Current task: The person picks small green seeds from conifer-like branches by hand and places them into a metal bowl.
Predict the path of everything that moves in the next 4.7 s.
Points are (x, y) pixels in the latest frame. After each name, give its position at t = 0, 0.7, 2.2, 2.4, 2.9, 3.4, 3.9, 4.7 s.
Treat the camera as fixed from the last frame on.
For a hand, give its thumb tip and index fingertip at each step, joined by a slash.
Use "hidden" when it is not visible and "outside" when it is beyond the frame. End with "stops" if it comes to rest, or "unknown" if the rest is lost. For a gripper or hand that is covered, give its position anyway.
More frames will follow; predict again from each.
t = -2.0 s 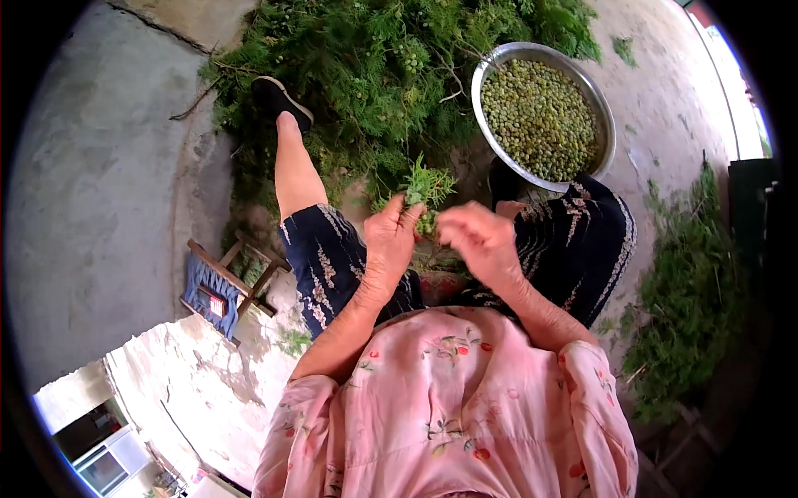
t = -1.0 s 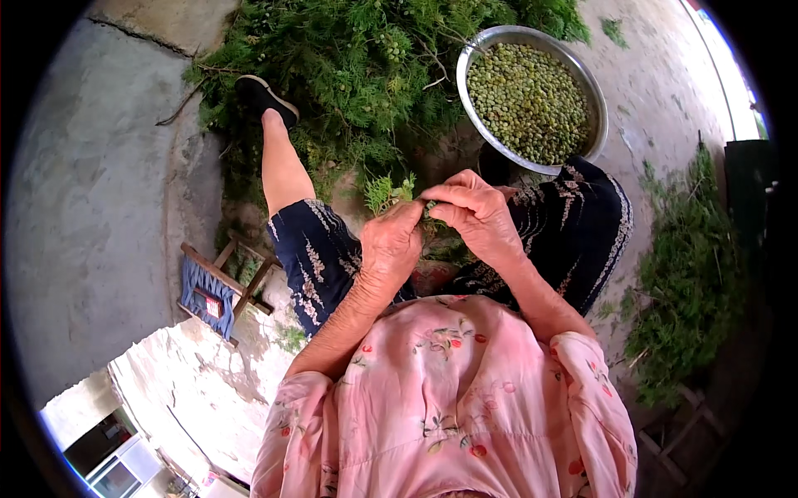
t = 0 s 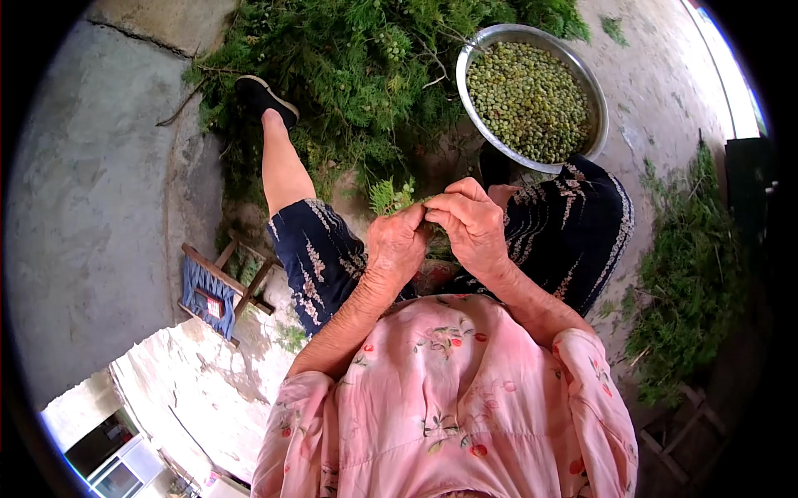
small green conifer sprig: (394, 199) (403, 201) (425, 198) (425, 203) (426, 207) (412, 188) stops
left hand: (419, 222)/(421, 217) (432, 218)/(426, 213) (425, 205)/(424, 198) (428, 209)/(427, 201) (430, 212)/(431, 206) (410, 192)/(416, 199) (413, 187)/(414, 194) (395, 182)/(413, 183)
right hand: (434, 211)/(433, 201) (435, 203)/(432, 193) (457, 183)/(446, 180) (446, 194)/(440, 189) (442, 202)/(433, 197) (454, 190)/(441, 185) (429, 207)/(429, 197) (439, 196)/(435, 193)

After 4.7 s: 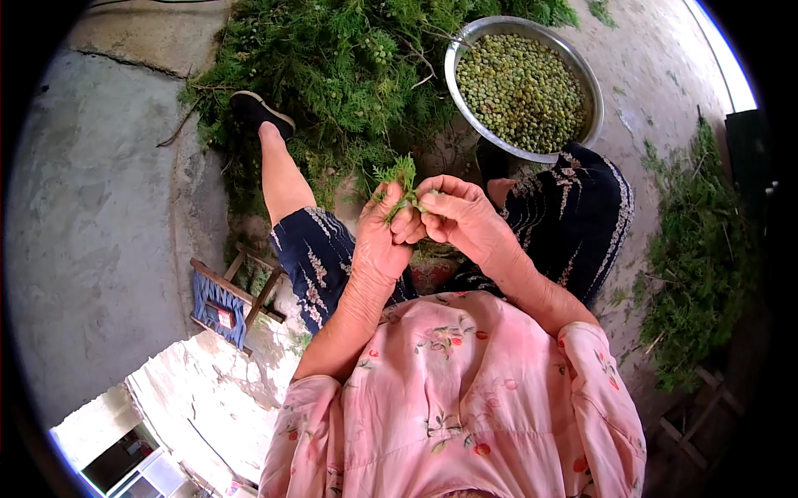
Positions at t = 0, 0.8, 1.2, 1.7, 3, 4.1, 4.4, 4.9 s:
small green conifer sprig: (399, 184) (384, 188) (369, 180) (351, 194) hidden hidden hidden hidden
conifer branch with green seeds: hidden (429, 221) (429, 221) (404, 203) (382, 154) (385, 176) (383, 171) (379, 172)
left hand: (386, 185)/(404, 185) (384, 185)/(400, 179) (363, 178)/(388, 171) (327, 187)/(374, 185) (380, 168)/(382, 180) (394, 191)/(393, 189) (392, 193)/(392, 185) (371, 180)/(370, 172)
right hand: (429, 196)/(425, 192) (515, 107)/(508, 107) (590, 65)/(580, 60) (435, 197)/(434, 232) (451, 180)/(448, 180) (400, 186)/(396, 174) (403, 184)/(401, 179) (414, 181)/(407, 172)

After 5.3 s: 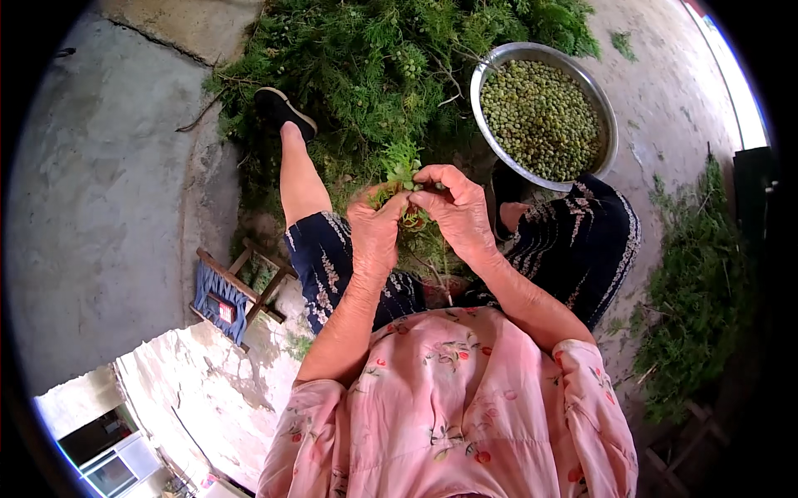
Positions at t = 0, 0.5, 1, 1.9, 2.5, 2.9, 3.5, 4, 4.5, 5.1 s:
conifer branch with green seeds: (405, 187) (407, 195) (416, 205) (414, 200) (440, 216) (436, 222) (436, 220) (418, 201) (417, 148) (380, 164)
left hand: (408, 194)/(407, 187) (406, 197)/(402, 192) (404, 193)/(405, 192) (418, 203)/(414, 196) (429, 209)/(429, 203) (432, 212)/(434, 209) (402, 219)/(401, 211) (380, 217)/(385, 213) (328, 194)/(325, 185) (401, 177)/(401, 172)
right hand: (417, 194)/(419, 181) (437, 187)/(430, 185) (428, 178)/(420, 170) (429, 193)/(430, 179) (467, 168)/(456, 167) (441, 195)/(432, 198) (599, 102)/(582, 107) (455, 191)/(452, 220) (426, 203)/(428, 185) (415, 237)/(413, 213)

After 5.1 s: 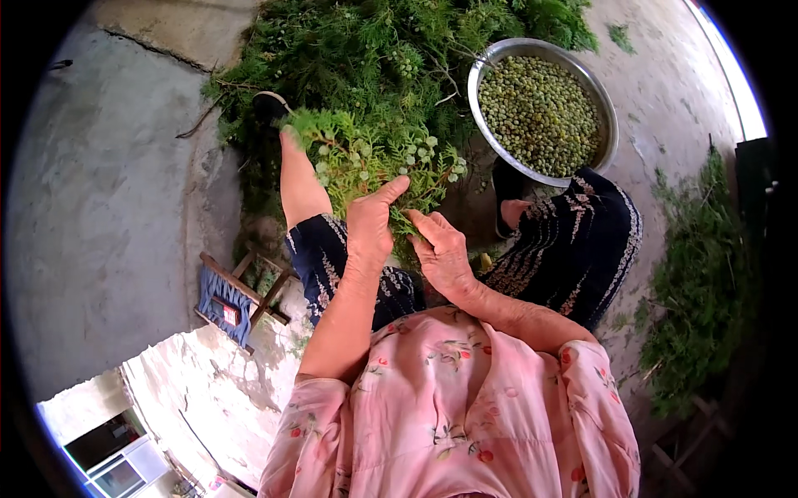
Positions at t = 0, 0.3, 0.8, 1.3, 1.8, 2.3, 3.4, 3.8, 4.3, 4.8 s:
conifer branch with green seeds: (377, 164) (367, 173) (362, 168) (362, 167) (362, 178) (372, 174) (415, 152) (429, 134) (432, 161) (434, 171)
left hand: (398, 177)/(399, 173) (398, 191)/(395, 185) (402, 194)/(401, 196) (406, 199)/(404, 196) (404, 198)/(406, 196) (405, 191)/(403, 186) (448, 167)/(443, 162) (466, 170)/(458, 159) (459, 176)/(454, 173) (457, 181)/(454, 183)
right hand: (414, 237)/(411, 213) (434, 209)/(443, 189) (412, 177)/(411, 169) (407, 193)/(404, 183) (426, 173)/(421, 175) (430, 175)/(423, 166) (506, 126)/(491, 138) (471, 166)/(471, 148) (508, 137)/(499, 136) (484, 163)/(465, 155)

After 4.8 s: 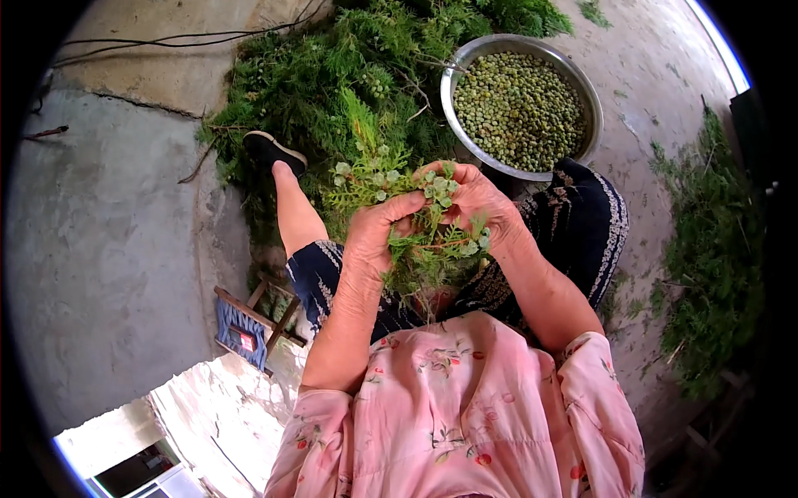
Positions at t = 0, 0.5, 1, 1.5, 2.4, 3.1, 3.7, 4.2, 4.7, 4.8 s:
conifer branch with green seeds: (393, 193) (380, 184) (388, 185) (377, 186) (385, 188) (375, 188) (379, 188) (370, 189) stops
left hand: (417, 200)/(418, 200) (414, 193)/(407, 186) (422, 202)/(414, 194) (408, 199)/(402, 202) (415, 208)/(413, 205) (408, 199)/(401, 191) (408, 201)/(404, 200) (399, 193)/(395, 191) (395, 188)/(390, 183) (398, 186)/(394, 182)
right hand: (438, 178)/(421, 173) (458, 157)/(452, 146) (475, 139)/(463, 154) (442, 161)/(441, 172) (438, 169)/(432, 183) (459, 151)/(455, 154) (447, 168)/(444, 163) (428, 176)/(422, 176) (426, 177)/(420, 174) (416, 185)/(416, 179)

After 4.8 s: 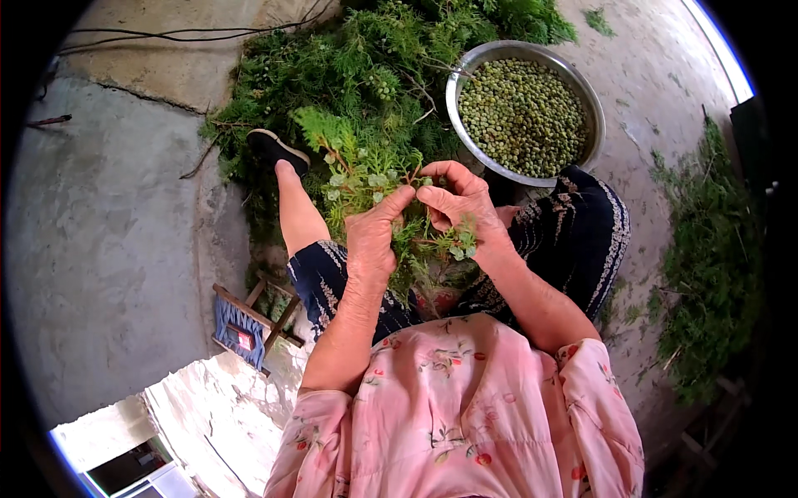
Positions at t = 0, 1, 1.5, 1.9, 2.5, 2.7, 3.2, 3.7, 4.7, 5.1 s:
conifer branch with green seeds: (374, 187) (360, 196) (357, 189) (352, 191) (360, 196) stops
left hand: (407, 187)/(402, 183) (364, 181)/(374, 186) (390, 200)/(391, 196) (390, 202)/(388, 195) (392, 205)/(391, 200) (395, 205)/(393, 198) (403, 210)/(398, 196) (393, 215)/(388, 203) (400, 213)/(398, 205) (399, 214)/(396, 205)
right hand: (425, 187)/(425, 181) (539, 118)/(532, 114) (402, 209)/(408, 220) (405, 216)/(417, 215) (434, 166)/(425, 172) (435, 175)/(428, 166) (408, 193)/(406, 181) (442, 160)/(435, 173) (437, 170)/(433, 182) (411, 200)/(411, 201)

